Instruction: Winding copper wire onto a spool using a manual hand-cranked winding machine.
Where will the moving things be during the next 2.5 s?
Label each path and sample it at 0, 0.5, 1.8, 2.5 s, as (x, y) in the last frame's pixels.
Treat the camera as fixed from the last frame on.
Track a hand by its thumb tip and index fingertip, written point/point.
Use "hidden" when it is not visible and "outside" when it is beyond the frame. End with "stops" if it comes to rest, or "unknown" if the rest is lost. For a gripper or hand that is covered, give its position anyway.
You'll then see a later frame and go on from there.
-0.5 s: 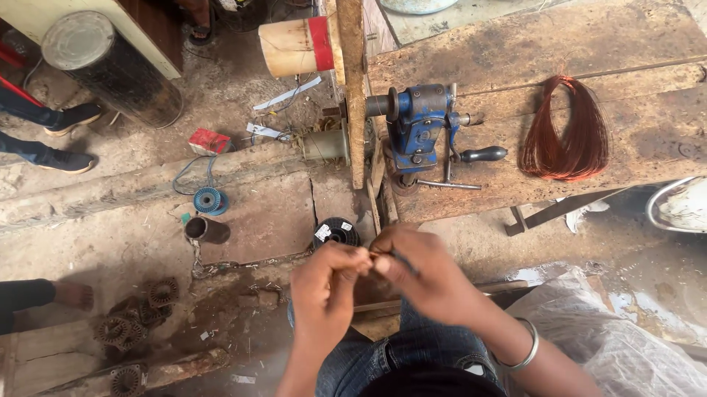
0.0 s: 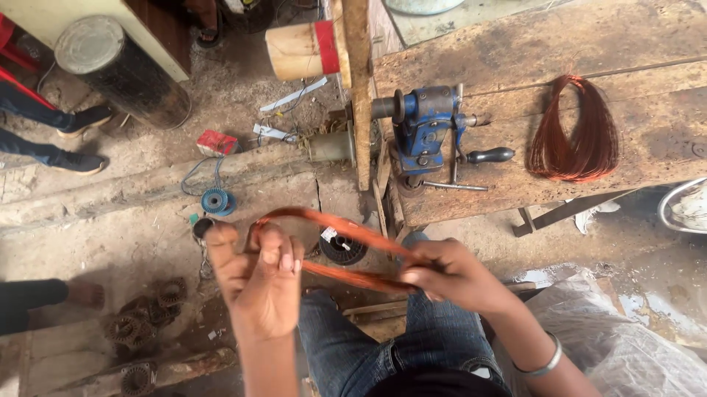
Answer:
copper wire coil: (334, 249) (609, 86) (572, 136) (572, 136)
winding machine crank handle: (488, 156) (488, 156) (510, 173) (531, 133)
wooden winding frame with spools: (357, 90) (357, 90) (353, 152) (343, 96)
left hand: (273, 251)/(250, 233) (304, 233)/(294, 204) (353, 270)/(362, 292) (361, 279)/(373, 290)
right hand: (404, 280)/(410, 283) (652, 159)/(638, 156) (469, 163)/(464, 130) (482, 118)/(477, 102)

